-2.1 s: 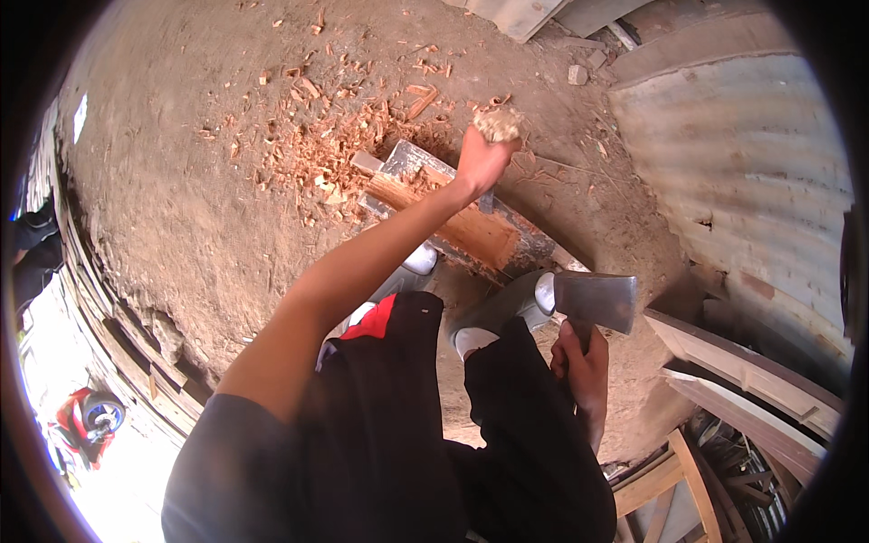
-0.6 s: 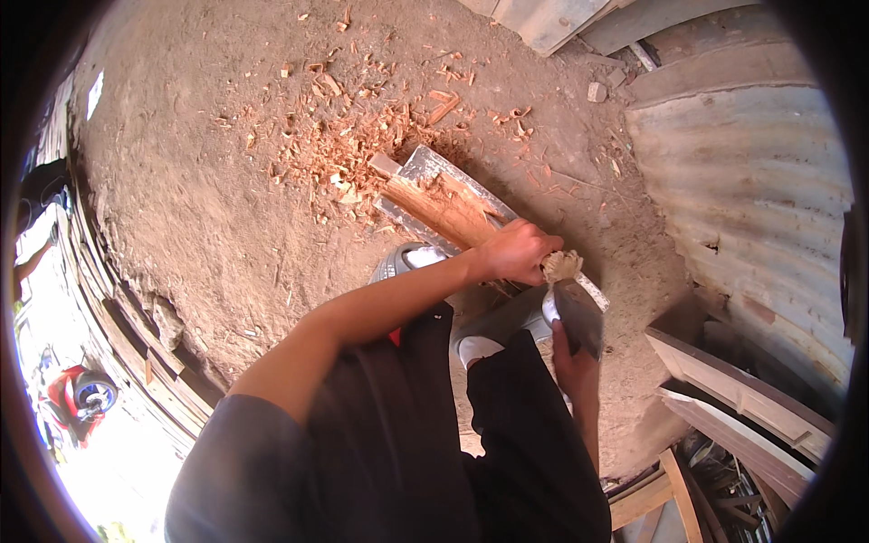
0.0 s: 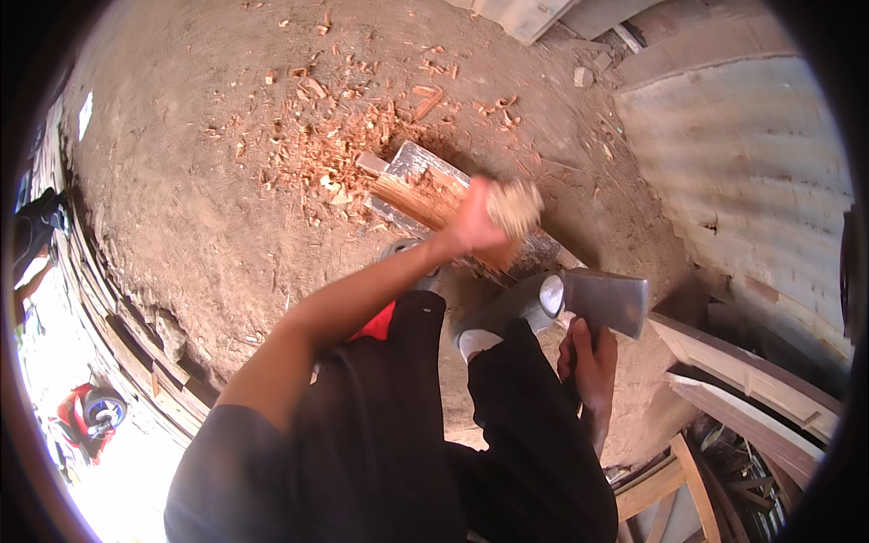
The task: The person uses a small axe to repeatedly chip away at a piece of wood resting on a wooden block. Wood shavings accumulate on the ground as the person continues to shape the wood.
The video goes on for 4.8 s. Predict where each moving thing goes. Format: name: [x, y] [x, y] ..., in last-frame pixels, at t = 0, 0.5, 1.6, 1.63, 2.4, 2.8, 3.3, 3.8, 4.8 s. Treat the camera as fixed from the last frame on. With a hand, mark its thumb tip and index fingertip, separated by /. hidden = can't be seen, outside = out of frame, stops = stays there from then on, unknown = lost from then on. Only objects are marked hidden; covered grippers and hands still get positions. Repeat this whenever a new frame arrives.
chisel with frayed wooden handle: [511, 212] [527, 263] [514, 194] [514, 205] [515, 303] [516, 305] [521, 303] [530, 291] [456, 212]
small axe with dark handle: [600, 307] [599, 314] [583, 303] [584, 305] [601, 326] [584, 349] [545, 369] [538, 364] [557, 336]
left hand: [524, 218]/[531, 205] [528, 268]/[531, 244] [524, 206]/[519, 188] [523, 219]/[520, 199] [520, 307]/[530, 296] [507, 312]/[522, 293] [516, 311]/[527, 289] [528, 297]/[534, 278] [486, 214]/[480, 214]
right hand: [578, 318]/[571, 334] [578, 325]/[570, 329] [562, 315]/[555, 327] [563, 317]/[556, 328] [573, 348]/[572, 351] [554, 362]/[566, 352] [534, 366]/[544, 353] [537, 361]/[545, 352] [540, 353]/[549, 335]

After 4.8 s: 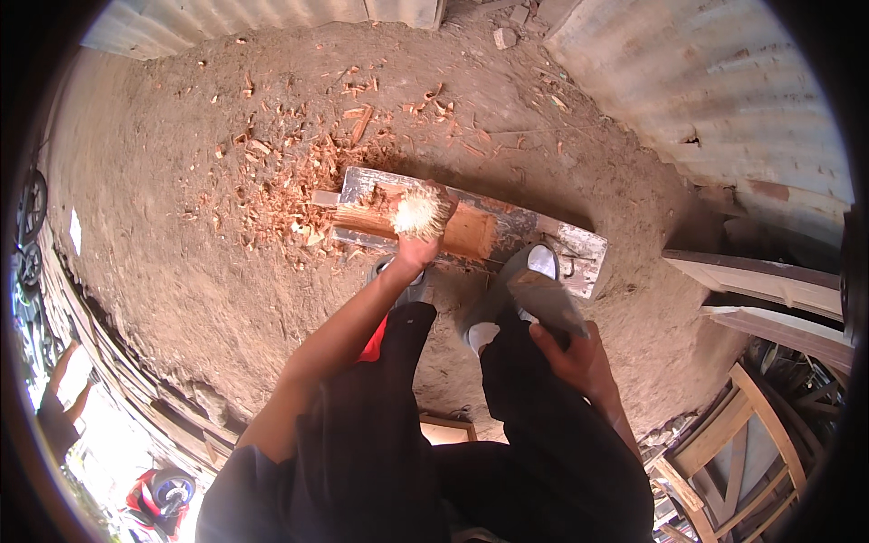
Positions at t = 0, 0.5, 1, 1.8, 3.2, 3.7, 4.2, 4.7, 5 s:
chisel with frayed wooden handle: [418, 216] [481, 281] [486, 281] [465, 272] [445, 247] [469, 248] [507, 241] [522, 233] [523, 221]
small axe with dark handle: [549, 308] [523, 340] [511, 340] [487, 381] [483, 297] [513, 353] [632, 312] [579, 256] [576, 256]
left hand: [447, 207]/[442, 210] [499, 269]/[485, 264] [493, 272]/[494, 264] [486, 257]/[470, 255] [466, 238]/[453, 238] [487, 241]/[470, 233] [515, 242]/[504, 224] [515, 235]/[513, 218] [520, 231]/[517, 210]
right hand: [533, 331]/[541, 310] [527, 358]/[533, 330] [519, 355]/[524, 326] [502, 360]/[505, 334] [493, 325]/[501, 296] [514, 344]/[516, 309] [574, 308]/[577, 301] [558, 279]/[560, 282] [558, 276]/[561, 290]

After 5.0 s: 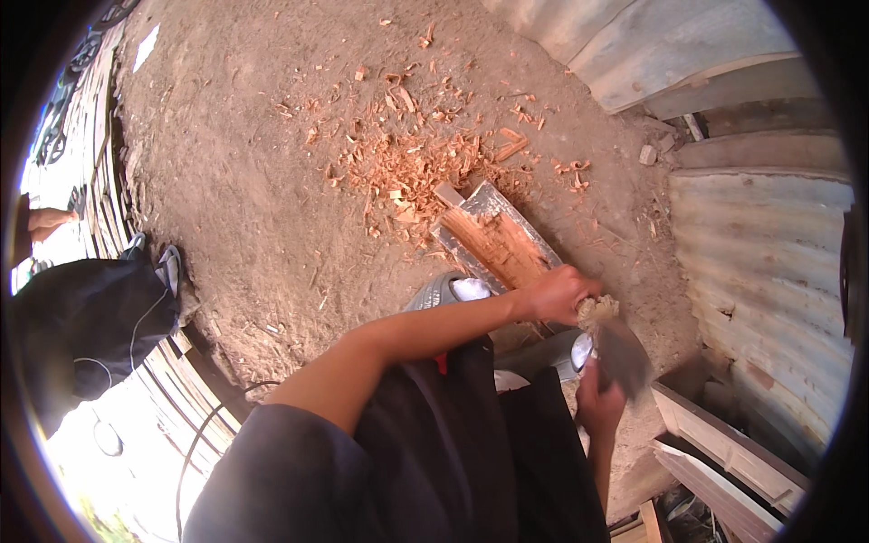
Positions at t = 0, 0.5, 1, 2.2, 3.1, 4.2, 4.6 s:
chisel with frayed wooden handle: [592, 310] [586, 302] [532, 193] [542, 287] [554, 341] [562, 339] [575, 328]
small axe with dark handle: [619, 358] [622, 352] [619, 356] [594, 374] [584, 397] [578, 409] [590, 387]
left hand: [585, 316]/[592, 299] [580, 313]/[588, 295] [554, 210]/[546, 204] [559, 297]/[559, 290] [559, 341]/[566, 327] [557, 344]/[564, 326] [575, 334]/[573, 318]
right hand: [599, 366]/[594, 377] [591, 364]/[589, 371] [591, 373]/[585, 377] [574, 393]/[581, 372] [567, 409]/[574, 406] [564, 395]/[568, 391] [569, 390]/[579, 374]

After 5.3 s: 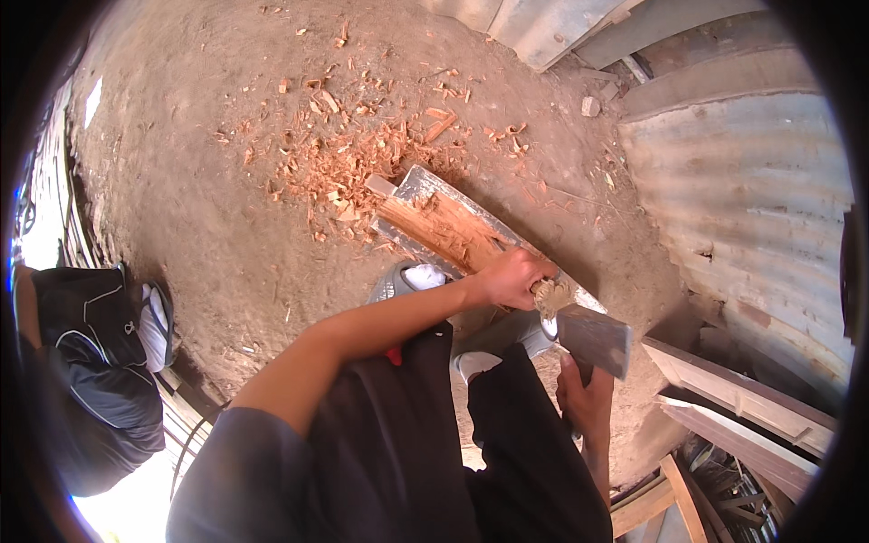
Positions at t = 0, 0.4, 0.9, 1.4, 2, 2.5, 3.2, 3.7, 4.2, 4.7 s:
chisel with frayed wooden handle: [546, 292] [553, 289] [566, 239] [545, 269] [544, 285] [559, 275] [570, 210] [540, 308] [552, 254] [567, 262]
small axe with dark handle: [592, 345] [607, 342] [636, 334] [609, 348] [612, 350] [646, 352] [626, 316] [621, 339] [628, 341] [621, 304]
left hand: [537, 294]/[542, 282] [538, 289]/[544, 276] [555, 248]/[554, 246] [557, 280]/[561, 260] [543, 291]/[541, 274] [551, 283]/[554, 262] [576, 228]/[573, 221] [538, 316]/[540, 296] [544, 263]/[548, 249] [552, 269]/[556, 255]
right hand: [568, 355]/[565, 354] [578, 355]/[581, 339] [602, 344]/[591, 363] [583, 360]/[577, 380] [586, 359]/[578, 371] [589, 338]/[585, 341] [601, 327]/[591, 348] [600, 352]/[588, 366] [603, 351]/[591, 365] [591, 309]/[579, 335]

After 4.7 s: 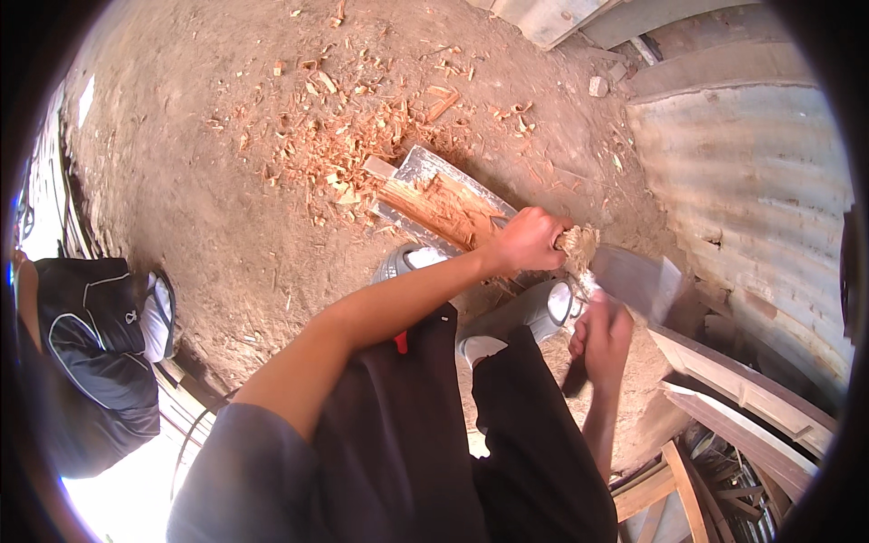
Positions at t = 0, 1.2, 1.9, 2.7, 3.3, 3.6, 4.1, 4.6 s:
chisel with frayed wooden handle: [572, 243] [540, 140] [561, 285] [560, 285] [566, 274] stops
small axe with dark handle: [629, 288] [620, 294] [623, 325] [599, 318] [636, 338] [632, 335] [616, 314] [632, 333]
left hand: [556, 250]/[559, 236] [555, 162]/[564, 149] [551, 292]/[556, 282] [550, 290]/[554, 281] [559, 283]/[560, 272] [563, 285]/[562, 273] [561, 279]/[557, 267] [562, 280]/[563, 266]
right hand: [597, 294]/[585, 320] [603, 312]/[588, 331] [602, 340]/[591, 354] [571, 335]/[576, 339] [586, 331]/[588, 333] [589, 333]/[592, 333] [587, 329]/[585, 342] [613, 346]/[605, 346]

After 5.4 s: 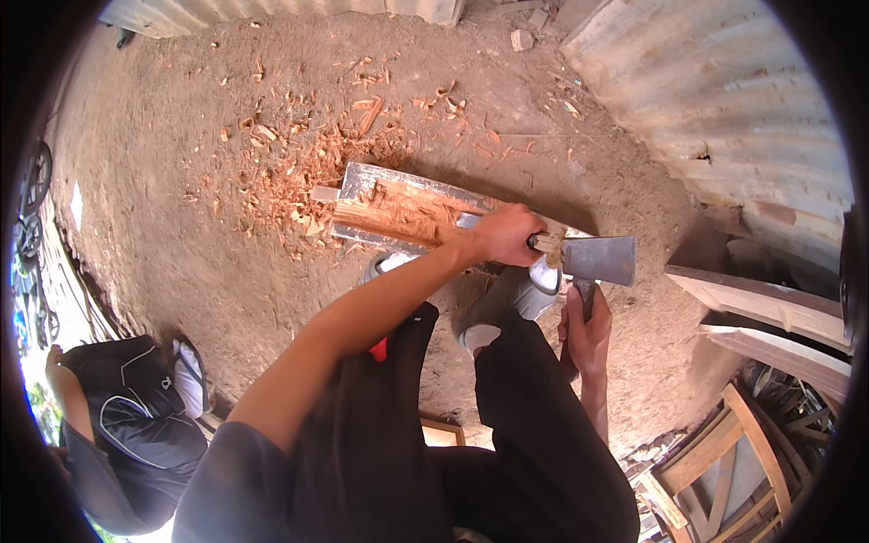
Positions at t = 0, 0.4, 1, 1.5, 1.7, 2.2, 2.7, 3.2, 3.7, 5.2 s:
chisel with frayed wooden handle: [542, 243] [540, 229] [532, 252] [522, 247] [514, 248] [532, 274] [521, 265] [524, 247] [525, 265] [529, 243]
small axe with dark handle: [596, 265] [583, 272] [596, 267] [604, 281] [568, 266] [597, 280] [599, 280] [607, 280] [589, 275] [587, 293]
left hand: [540, 253]/[533, 241] [538, 238]/[535, 228] [525, 259]/[529, 245] [517, 253]/[514, 240] [504, 256]/[503, 242] [515, 277]/[524, 264] [504, 268]/[515, 252] [510, 252]/[515, 236] [507, 268]/[513, 252] [517, 252]/[524, 237]
right hand: [581, 288]/[576, 294] [563, 302]/[562, 301] [578, 290]/[572, 297] [578, 297]/[570, 295] [556, 292]/[553, 296] [583, 302]/[570, 306] [587, 305]/[571, 308] [571, 297]/[561, 299] [578, 300]/[562, 306] [571, 321]/[559, 318]

